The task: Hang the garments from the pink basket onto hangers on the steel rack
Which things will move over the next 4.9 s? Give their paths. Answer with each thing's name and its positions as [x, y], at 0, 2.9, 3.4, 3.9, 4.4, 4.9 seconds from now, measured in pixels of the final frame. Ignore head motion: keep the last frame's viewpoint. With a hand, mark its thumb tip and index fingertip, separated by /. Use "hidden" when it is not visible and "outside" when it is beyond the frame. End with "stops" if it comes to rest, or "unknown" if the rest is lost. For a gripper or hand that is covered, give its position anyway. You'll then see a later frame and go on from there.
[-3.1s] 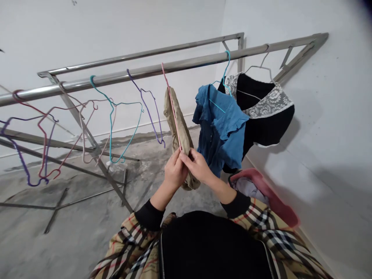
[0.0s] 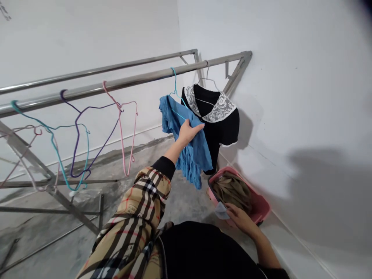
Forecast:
blue ruffled top: [187, 139] [231, 195] stops
black top with white lace collar: [214, 122] [204, 125] [205, 131] [208, 133] [201, 139] [202, 144]
light blue wire hanger: [176, 99] [177, 108] stops
white wire hanger: [207, 85] [204, 87] [206, 87] [207, 90] [203, 93] [206, 97]
left hand: [203, 125]/[196, 120] [189, 184]/[190, 179] [217, 129]/[206, 114] unknown
right hand: [226, 211]/[223, 205] [222, 115]/[223, 108] [214, 121]/[213, 115] [217, 122]/[213, 115] [213, 126]/[209, 118] [209, 129]/[205, 123]

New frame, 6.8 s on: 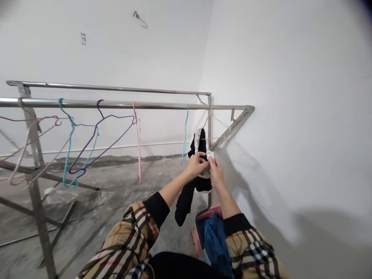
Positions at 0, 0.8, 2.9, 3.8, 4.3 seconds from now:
black top with white lace collar: [195, 178] [198, 219] outside outside outside
white wire hanger: [206, 132] [197, 126] hidden hidden hidden
red wire hanger: [20, 133] [20, 133] [20, 133] [51, 142] [70, 147]
left hand: [210, 163]/[206, 156] [179, 221]/[183, 207] outside outside outside
right hand: [209, 158]/[205, 157] [212, 196]/[210, 196] [90, 276]/[95, 254] unknown

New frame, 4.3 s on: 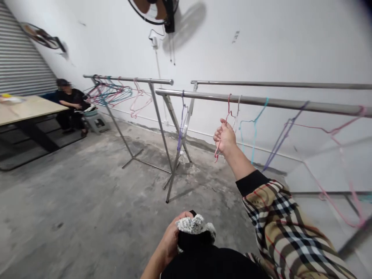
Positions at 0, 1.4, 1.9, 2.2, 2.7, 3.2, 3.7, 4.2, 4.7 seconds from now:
black top with white lace collar: [195, 232] [236, 254] [224, 252] [219, 254] [202, 256] [186, 253] [187, 245] [210, 239] [232, 240]
violet wire hanger: [183, 124] [183, 124] [183, 124] [183, 124] [183, 124] [183, 126] [199, 151] [225, 218] [237, 215]
left hand: [193, 221]/[193, 223] [234, 243]/[234, 241] [223, 242]/[224, 237] [216, 243]/[218, 239] [199, 245]/[199, 242] [183, 241]/[182, 242] [185, 229]/[184, 228] [211, 221]/[207, 221] [238, 229]/[229, 223]

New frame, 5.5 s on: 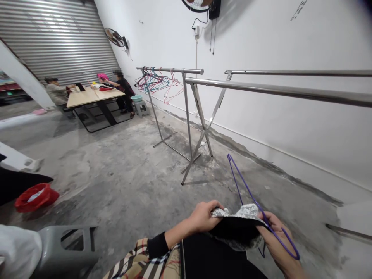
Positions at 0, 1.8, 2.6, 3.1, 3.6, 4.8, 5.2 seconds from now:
black top with white lace collar: [238, 228] [213, 190] [227, 212] [226, 208] [227, 208] [232, 212] [229, 209]
violet wire hanger: [256, 205] [241, 221] [258, 221] [245, 225] [245, 206] [241, 203] [237, 195]
left hand: [220, 218]/[225, 212] [217, 193]/[218, 193] [218, 198]/[225, 198] [209, 194]/[219, 195] [199, 189]/[210, 188] [197, 194]/[202, 191] [192, 187]/[197, 183]
right hand: [253, 219]/[256, 219] [239, 213]/[234, 218] [249, 209]/[248, 224] [264, 221]/[257, 216] unknown

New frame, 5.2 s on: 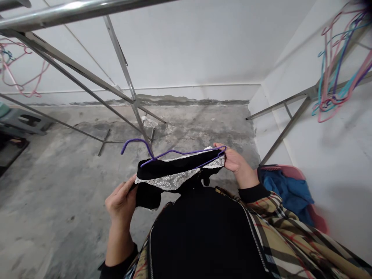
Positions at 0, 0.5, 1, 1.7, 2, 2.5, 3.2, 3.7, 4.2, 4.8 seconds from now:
black top with white lace collar: [179, 172] [178, 175] [181, 175] [182, 174] [179, 174] [183, 173] [178, 166] [177, 171] [184, 166] [188, 166]
violet wire hanger: [177, 157] [175, 164] [174, 172] [174, 169] [171, 167] [174, 170] [159, 164] [171, 166] [182, 156] [185, 155]
left hand: [136, 183]/[138, 176] [154, 189]/[148, 176] [146, 183]/[146, 182] [150, 180]/[149, 177] [144, 177]/[143, 174] [158, 183]/[157, 176] [147, 174]/[148, 173] [159, 170]/[162, 171] [144, 172]/[144, 164] [148, 169]/[149, 168]
right hand: [214, 147]/[215, 146] [211, 146]/[213, 148] [209, 147]/[210, 147] [210, 147]/[212, 146] [208, 150]/[207, 149] [211, 144]/[211, 145] [214, 152]/[212, 151] [197, 163]/[194, 164] [208, 157]/[203, 155] [213, 158]/[208, 156]

